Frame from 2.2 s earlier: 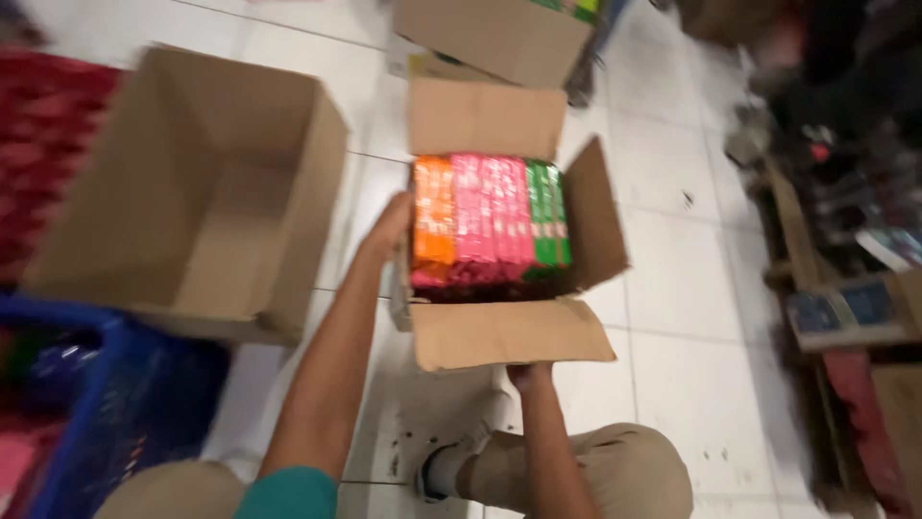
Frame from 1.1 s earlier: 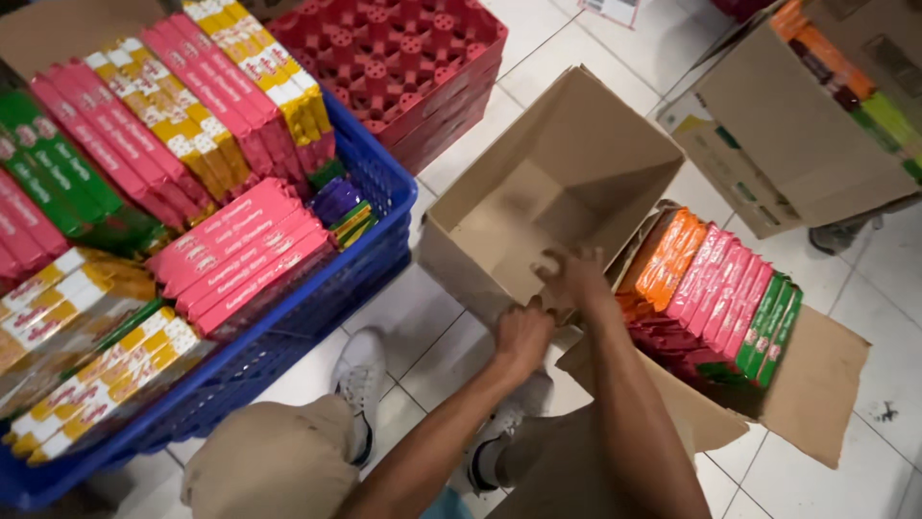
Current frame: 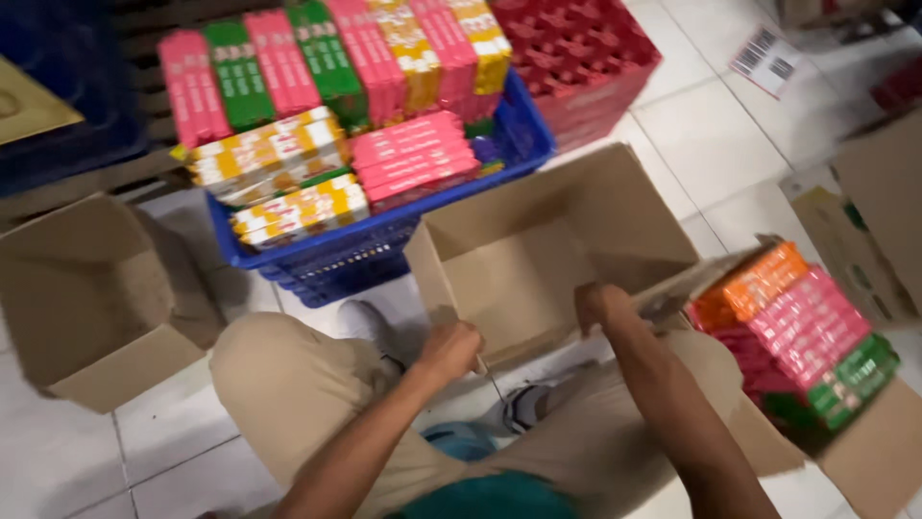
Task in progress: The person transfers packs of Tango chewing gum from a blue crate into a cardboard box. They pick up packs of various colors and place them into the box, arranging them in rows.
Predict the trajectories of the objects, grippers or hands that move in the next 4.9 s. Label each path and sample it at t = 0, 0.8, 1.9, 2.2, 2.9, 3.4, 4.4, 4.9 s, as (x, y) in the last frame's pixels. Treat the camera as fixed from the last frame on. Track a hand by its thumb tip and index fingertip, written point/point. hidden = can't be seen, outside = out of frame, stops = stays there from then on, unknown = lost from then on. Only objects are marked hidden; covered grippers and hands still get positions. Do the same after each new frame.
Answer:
plain open cardboard box: (547, 262) (554, 259) (554, 259) (552, 254) (558, 272) (550, 224) stops
bunch of yellow and white Tango packs: (271, 156) (281, 160) (547, 201) (570, 247) (539, 285) stops
bunch of pink Tango packs: (193, 89) (193, 89) (193, 89) (193, 89) (193, 89) (193, 89) (202, 82) (172, 87)
left hand: (479, 369)/(476, 359) (318, 172)/(283, 122) (550, 212)/(533, 169) (471, 293)/(479, 264) (456, 287)/(457, 258) (454, 235)/(450, 225) (231, 93)/(192, 73) (162, 80)/(130, 77)
right hand: (585, 344)/(588, 327) (511, 290)/(506, 263) (542, 205)/(551, 182) (559, 247)/(571, 230) (522, 269)/(560, 266) (516, 239)/(511, 221) (485, 253)/(476, 255) (491, 249)/(481, 232)

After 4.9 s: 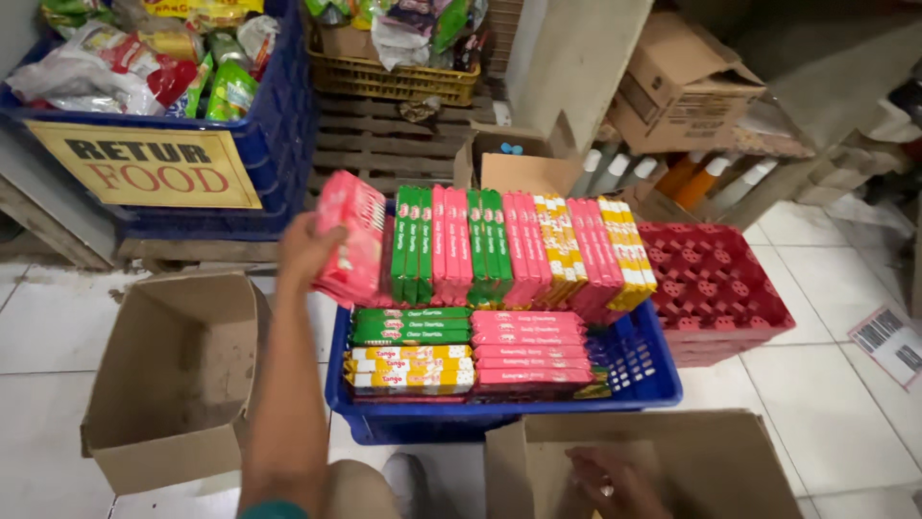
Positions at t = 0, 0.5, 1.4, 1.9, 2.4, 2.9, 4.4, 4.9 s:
plain open cardboard box: (641, 469) (641, 469) (649, 516) outside outside outside outside outside
bunch of pink Tango packs: (350, 239) (527, 352) (602, 508) (585, 484) (583, 512) stops
bunch of green Tango packs: (412, 242) (412, 242) (412, 242) (412, 242) (412, 242) (409, 225) (554, 330) (703, 498)
left hand: (347, 235)/(321, 220) (500, 370)/(492, 319) (517, 480)/(522, 470) (525, 464)/(516, 470) (555, 431)/(544, 423) (431, 269)/(425, 242) (539, 348)/(526, 295) (556, 501)/(568, 463)
right hand: (579, 485)/(573, 459) (593, 496)/(597, 431) (591, 509)/(612, 488) (562, 501)/(600, 475) (599, 485)/(609, 461) (603, 475)/(600, 452) (656, 471)/(643, 392) (711, 507)/(709, 470)

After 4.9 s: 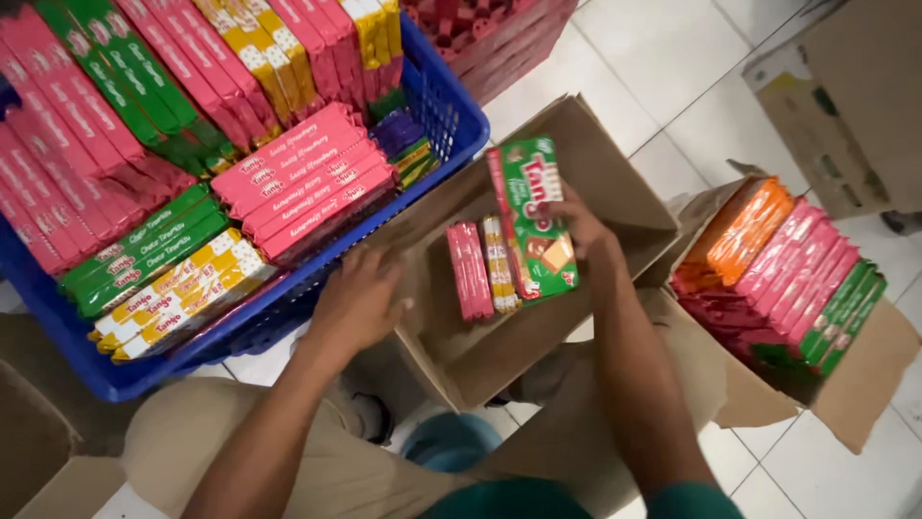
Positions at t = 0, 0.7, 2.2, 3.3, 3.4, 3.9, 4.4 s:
bunch of green Tango packs: (534, 219) (493, 253) (466, 277) stops
bunch of pink Tango packs: (58, 94) (58, 94) (19, 96) outside outside (453, 209) (541, 216)
left hand: (406, 314)/(403, 272) (390, 328)/(400, 287) (81, 123)/(50, 91) (4, 158)/outside (19, 150)/outside (449, 264)/(407, 186) (392, 300)/(393, 262)
right hand: (539, 226)/(531, 190) (487, 242)/(502, 257) (435, 239)/(434, 229) (427, 245)/(435, 237) (426, 246)/(424, 215) (471, 198)/(474, 181) (534, 201)/(549, 193)

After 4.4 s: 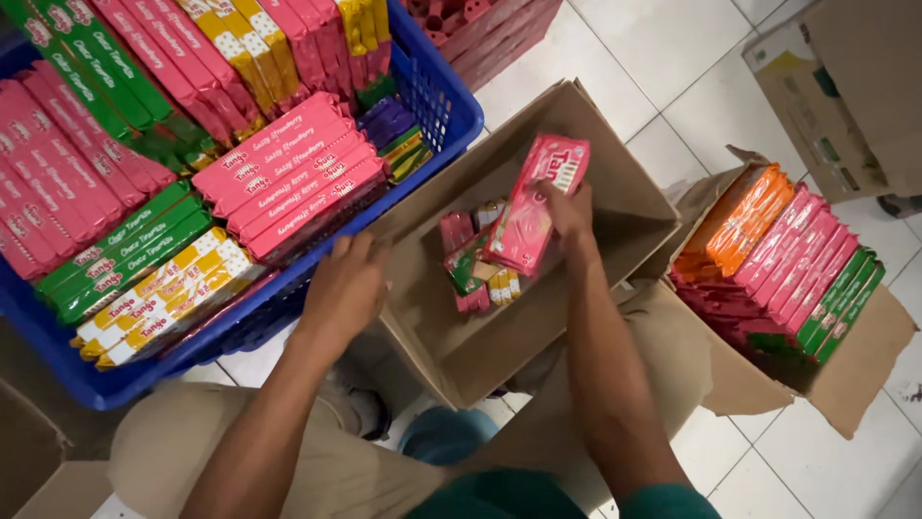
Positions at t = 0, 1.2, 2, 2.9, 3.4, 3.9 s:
bunch of pink Tango packs: (537, 205) (502, 269) stops
bunch of green Tango packs: (89, 65) (89, 65) (56, 69) (60, 76) (506, 203) (460, 281)
left hand: (386, 295)/(386, 256) (386, 270)/(378, 243) (118, 71)/(91, 61) (125, 113)/(31, 47) (476, 231)/(432, 165) (379, 316)/(371, 280)
right hand: (529, 189)/(545, 181) (482, 178)/(480, 132) (452, 219)/(456, 208) (455, 218)/(446, 162) (499, 212)/(508, 172) (442, 296)/(462, 245)

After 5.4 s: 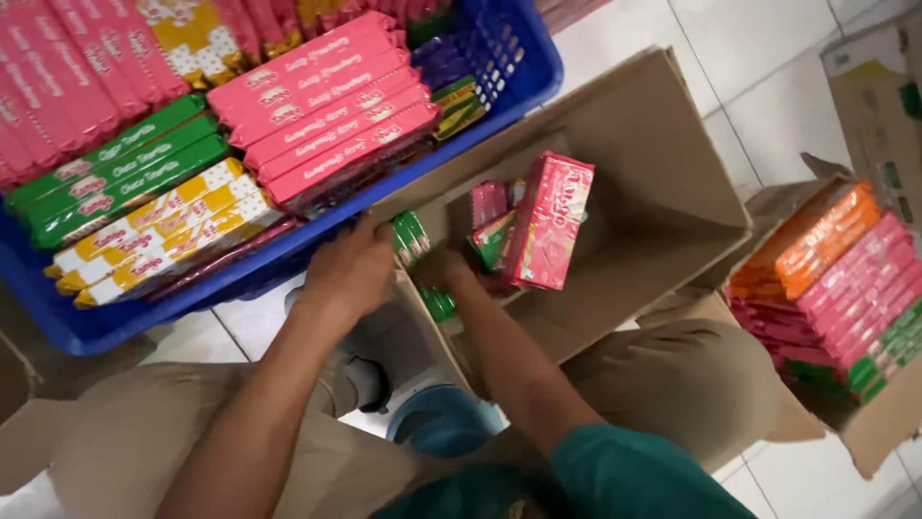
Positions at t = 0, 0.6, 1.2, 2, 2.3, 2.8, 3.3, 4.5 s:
bunch of green Tango packs: (497, 239) (497, 239) (497, 239) (497, 239) (497, 239) (497, 239) (497, 239) (558, 202)
bunch of pink Tango packs: (549, 221) (559, 229) (557, 227) (540, 220) (514, 223) (485, 237) (433, 261) (427, 268)
left hand: (391, 281)/(382, 247) (419, 277)/(385, 240) (418, 280)/(382, 238) (417, 274)/(383, 236) (415, 274)/(383, 233) (412, 267)/(386, 230) (417, 276)/(387, 233) (414, 284)/(387, 238)
right hand: (417, 288)/(411, 274) (560, 211)/(602, 162) (541, 216)/(600, 186) (518, 222)/(554, 192) (493, 236)/(542, 187) (466, 259)/(496, 195) (414, 273)/(437, 220) (526, 216)/(569, 169)

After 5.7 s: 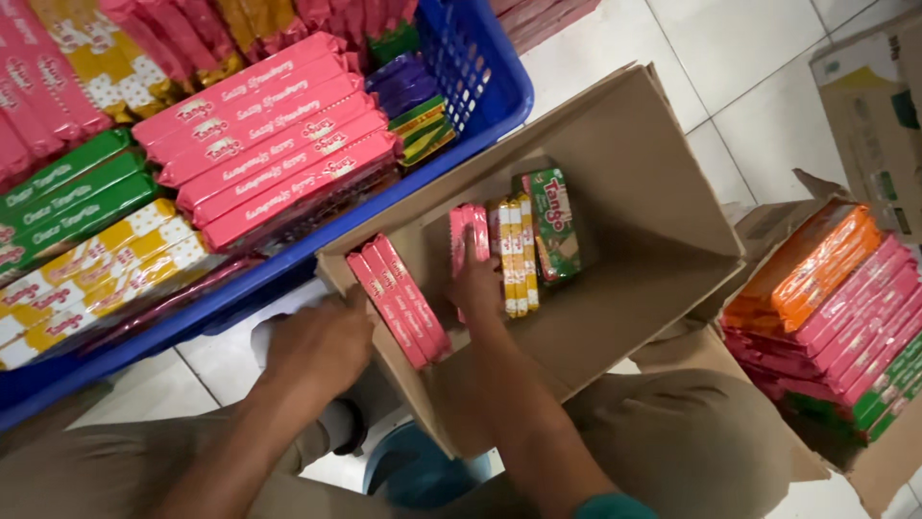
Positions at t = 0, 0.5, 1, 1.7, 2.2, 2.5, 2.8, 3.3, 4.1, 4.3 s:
bunch of yellow and white Tango packs: (514, 257) (514, 257) (514, 257) (513, 259) (461, 254) (470, 253) stops
bunch of pink Tango packs: (470, 257) (427, 268) (429, 276) (438, 274) stops
bunch of green Tango packs: (550, 225) (550, 225) (550, 225) (550, 225) (550, 225) (550, 225) (548, 220) (530, 226) (510, 226) (507, 226)
right hand: (457, 287)/(474, 236) (415, 292)/(432, 242) (418, 275)/(430, 244) (475, 281)/(518, 250) (451, 276)/(477, 250) (465, 263)/(483, 237) (538, 228)/(551, 230) (517, 235)/(527, 226) (491, 254)/(512, 223) (485, 255)/(525, 213)

